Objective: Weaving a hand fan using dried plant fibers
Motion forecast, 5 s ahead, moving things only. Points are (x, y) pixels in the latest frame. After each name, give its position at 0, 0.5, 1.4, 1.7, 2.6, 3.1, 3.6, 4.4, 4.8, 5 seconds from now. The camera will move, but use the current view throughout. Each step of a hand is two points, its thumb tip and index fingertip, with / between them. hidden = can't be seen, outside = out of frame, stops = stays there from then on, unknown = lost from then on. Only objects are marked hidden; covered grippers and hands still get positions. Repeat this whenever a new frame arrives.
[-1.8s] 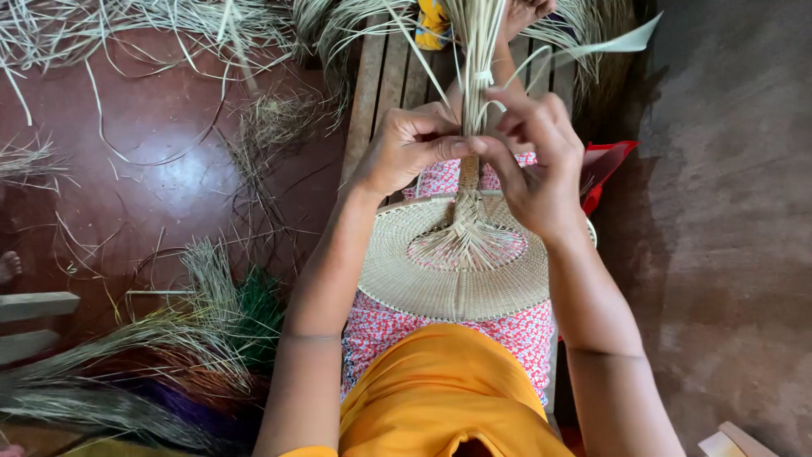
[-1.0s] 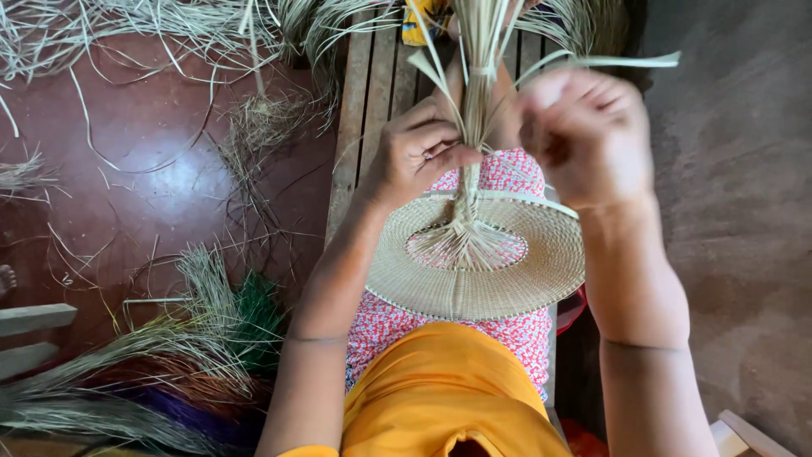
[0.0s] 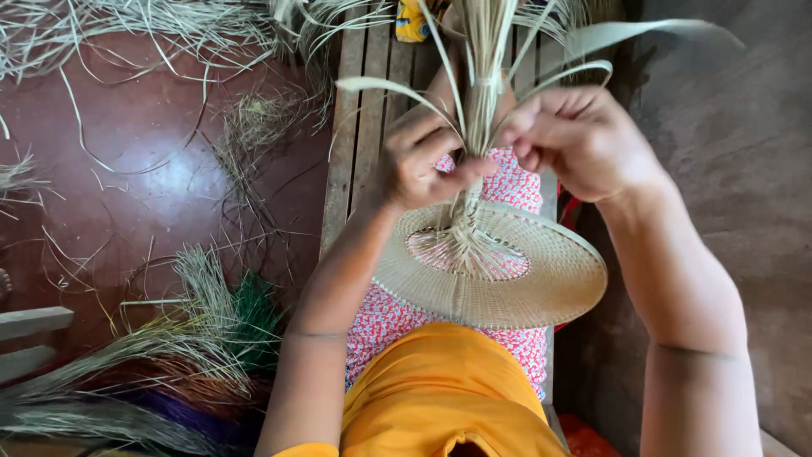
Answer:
woven straw hand fan: (464, 228) (460, 235) (438, 206) (433, 209) (432, 204) (430, 200) (426, 198) (436, 213) (450, 215) (448, 217)
left hand: (492, 162)/(452, 157) (465, 153)/(429, 169) (437, 119)/(426, 132) (429, 116)/(418, 141) (421, 112)/(404, 136) (428, 122)/(403, 134) (418, 121)/(397, 127) (439, 114)/(429, 122) (464, 120)/(452, 126) (463, 121)/(445, 127)
right hand: (518, 124)/(513, 135) (430, 196)/(442, 126) (429, 138)/(461, 100) (430, 169)/(426, 170) (440, 136)/(446, 144) (436, 117)/(442, 127) (479, 58)/(464, 85) (417, 190)/(450, 149) (464, 162)/(478, 158) (446, 201)/(456, 197)

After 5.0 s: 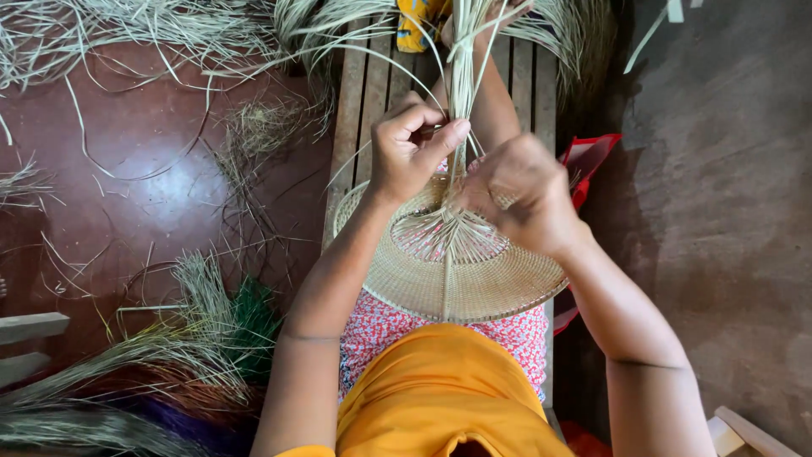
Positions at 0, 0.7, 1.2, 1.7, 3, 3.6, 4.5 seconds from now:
woven straw hand fan: (452, 216) (463, 229) (459, 221) (451, 204) (439, 203) (435, 194) (423, 201)
left hand: (467, 123)/(449, 128) (473, 131)/(461, 148) (448, 122)/(455, 114) (457, 113)/(448, 118) (434, 103)/(407, 125) (426, 103)/(408, 114) (399, 93)/(379, 110)
right hand: (450, 199)/(460, 195) (446, 190)/(476, 67) (437, 135)/(452, 129) (475, 100)/(489, 89) (450, 68)/(454, 63) (440, 115)/(451, 130) (399, 150)/(438, 148)

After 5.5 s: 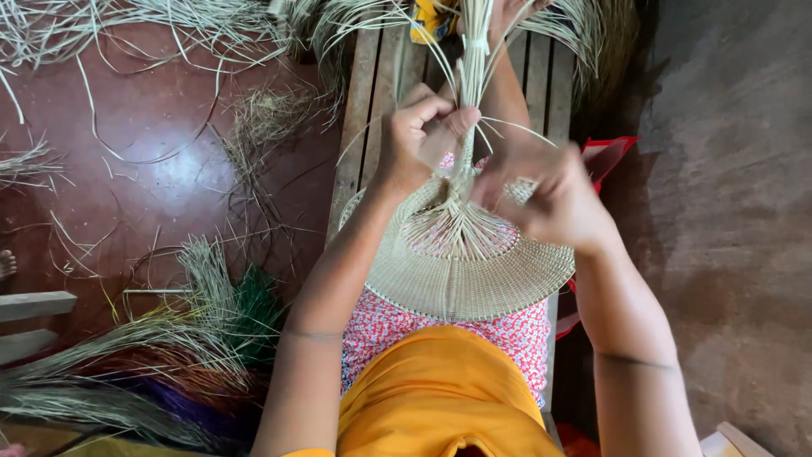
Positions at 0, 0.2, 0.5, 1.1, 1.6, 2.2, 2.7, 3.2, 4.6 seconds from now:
woven straw hand fan: (458, 209) (461, 215) (479, 220) (483, 230) (476, 222) (458, 207) (453, 207) (451, 211) (433, 198)
left hand: (471, 114)/(459, 126) (474, 119)/(460, 132) (495, 134)/(490, 129) (506, 123)/(482, 143) (480, 118)/(472, 116) (473, 107)/(471, 113) (464, 113)/(445, 128) (467, 115)/(435, 133) (431, 101)/(408, 113)
right hand: (481, 187)/(477, 202) (490, 145)/(503, 135) (519, 123)/(531, 145) (501, 174)/(520, 92) (448, 143)/(471, 134) (481, 101)/(497, 66) (469, 145)/(466, 153) (502, 107)/(499, 103) (421, 149)/(429, 148)

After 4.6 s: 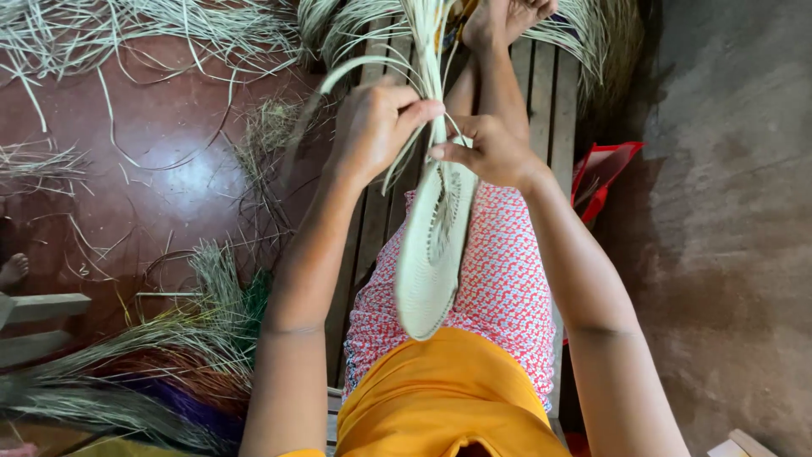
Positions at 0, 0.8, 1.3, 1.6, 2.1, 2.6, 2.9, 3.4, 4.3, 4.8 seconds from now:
woven straw hand fan: (443, 201) (480, 208) (468, 197) (451, 203) (447, 208) (451, 208) (451, 208) (448, 203) stops
left hand: (441, 106)/(418, 118) (497, 110)/(481, 124) (475, 115)/(467, 120) (459, 130)/(452, 137) (456, 136)/(448, 144) stops
right hand: (431, 154)/(439, 152) (473, 161)/(499, 157) (463, 151)/(486, 141) (450, 158)/(469, 174) (447, 164)/(464, 181) (453, 162)/(467, 173) stops

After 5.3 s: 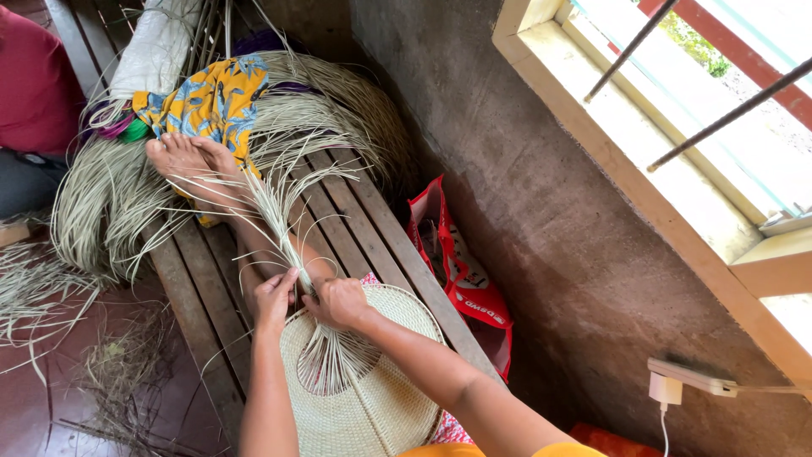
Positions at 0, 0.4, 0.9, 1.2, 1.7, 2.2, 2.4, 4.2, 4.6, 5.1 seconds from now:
woven straw hand fan: (326, 331) (326, 331) (327, 331) (340, 323) (333, 332) (321, 346) (314, 350) (332, 318) (293, 339) (291, 352)
left hand: (297, 268)/(297, 277) (297, 266)/(298, 277) (296, 266)/(296, 276) (291, 245)/(290, 255) (303, 261)/(294, 264) (289, 271)/(282, 285) (282, 275)/(278, 291) unknown
right hand: (302, 300)/(322, 296) (302, 299)/(322, 294) (301, 299)/(322, 294) (307, 287)/(327, 280) (293, 254)/(297, 238) (290, 354)/(305, 358) (303, 306)/(297, 307) (285, 273)/(304, 251) (233, 304)/(252, 279) (220, 314)/(235, 289)

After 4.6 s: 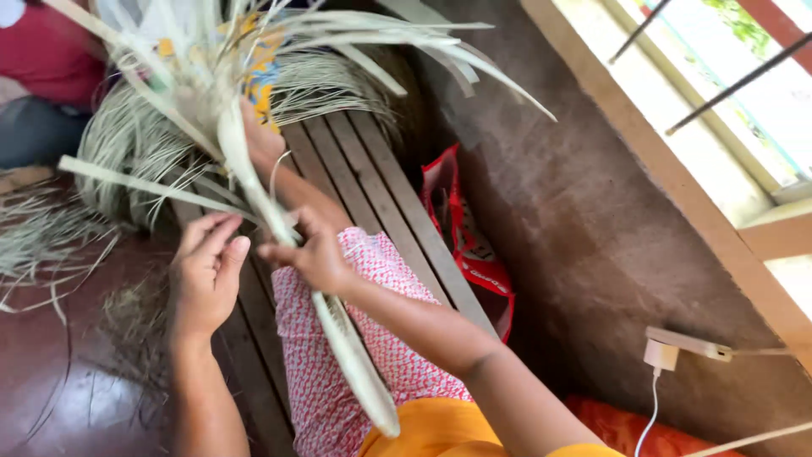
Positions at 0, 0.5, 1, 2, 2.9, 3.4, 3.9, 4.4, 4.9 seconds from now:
woven straw hand fan: (317, 289) (314, 302) (310, 304) (299, 287) (296, 297) (292, 299) (292, 297) (288, 315) (270, 326)
left hand: (240, 242)/(239, 220) (252, 240)/(261, 225) (248, 244)/(250, 241) (259, 228)/(260, 238) (266, 238)/(254, 249) (250, 228)/(240, 252) (250, 234)/(239, 246) (230, 251)/(225, 267) (191, 253)/(189, 261)
right hand: (262, 249)/(281, 227) (248, 258)/(264, 236) (241, 263)/(255, 239) (243, 218)/(246, 213) (242, 216)/(255, 216) (236, 231)/(238, 228) (251, 229)/(276, 234) (265, 287)/(239, 264) (239, 298)/(250, 262)

